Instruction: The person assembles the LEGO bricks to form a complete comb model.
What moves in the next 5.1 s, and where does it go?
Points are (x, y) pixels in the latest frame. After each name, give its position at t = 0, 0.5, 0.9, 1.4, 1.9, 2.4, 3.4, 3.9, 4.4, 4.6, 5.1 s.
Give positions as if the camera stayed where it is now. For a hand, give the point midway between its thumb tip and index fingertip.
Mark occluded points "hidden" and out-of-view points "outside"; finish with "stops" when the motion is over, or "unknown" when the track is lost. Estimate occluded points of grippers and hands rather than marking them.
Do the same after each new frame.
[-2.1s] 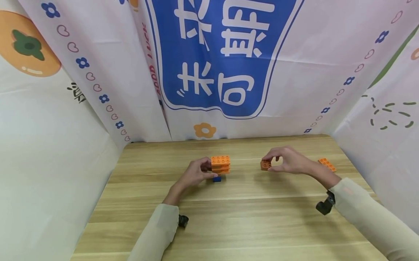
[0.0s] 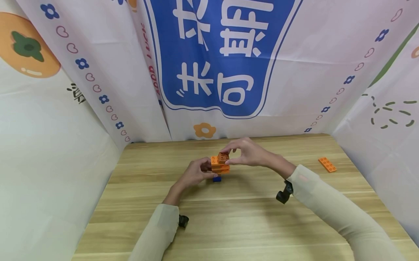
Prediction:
right hand: (217, 159) (212, 158) (210, 158) (209, 158) (209, 158) (210, 159) (240, 163) (253, 167) (269, 170) (275, 171) (287, 173)

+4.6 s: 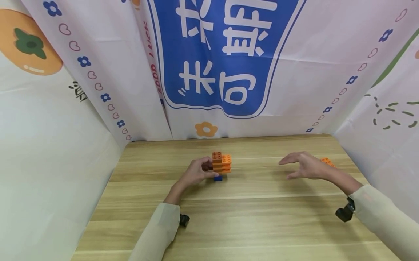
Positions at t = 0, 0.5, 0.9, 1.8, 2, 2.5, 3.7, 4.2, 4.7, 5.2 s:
flat orange studded plate: (328, 162) (328, 162) (328, 162) (328, 162) (328, 162) (328, 164) (325, 165) (323, 168) (316, 169) (306, 166)
right hand: (277, 171) (288, 173) (298, 173) (311, 170) (313, 169) (316, 167) (316, 166) (314, 168) (307, 168) (296, 166)

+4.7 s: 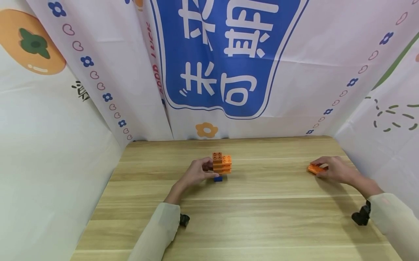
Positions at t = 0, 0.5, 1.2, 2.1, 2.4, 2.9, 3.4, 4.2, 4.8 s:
flat orange studded plate: (316, 170) (305, 167) (287, 164) (265, 160) (258, 160) (248, 157) (236, 155) (224, 155) (222, 154)
right hand: (307, 169) (296, 167) (277, 164) (256, 162) (250, 161) (239, 158) (226, 156) (215, 157) (212, 156)

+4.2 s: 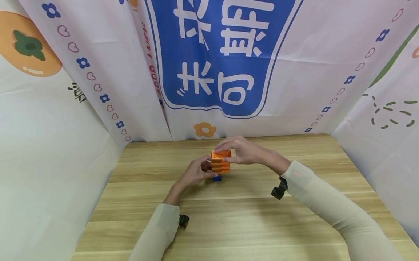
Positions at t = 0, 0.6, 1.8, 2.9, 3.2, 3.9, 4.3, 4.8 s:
small brown square brick: (216, 160) (216, 160) (216, 161) (216, 158) (216, 152) (217, 145) stops
flat orange studded plate: (221, 154) (220, 154) (220, 155) (220, 152) (221, 146) stops
left hand: (211, 169) (212, 169) (212, 169) (211, 166) (210, 162) (211, 158) stops
right hand: (213, 157) (210, 156) (209, 156) (219, 158) (219, 153) (218, 147) stops

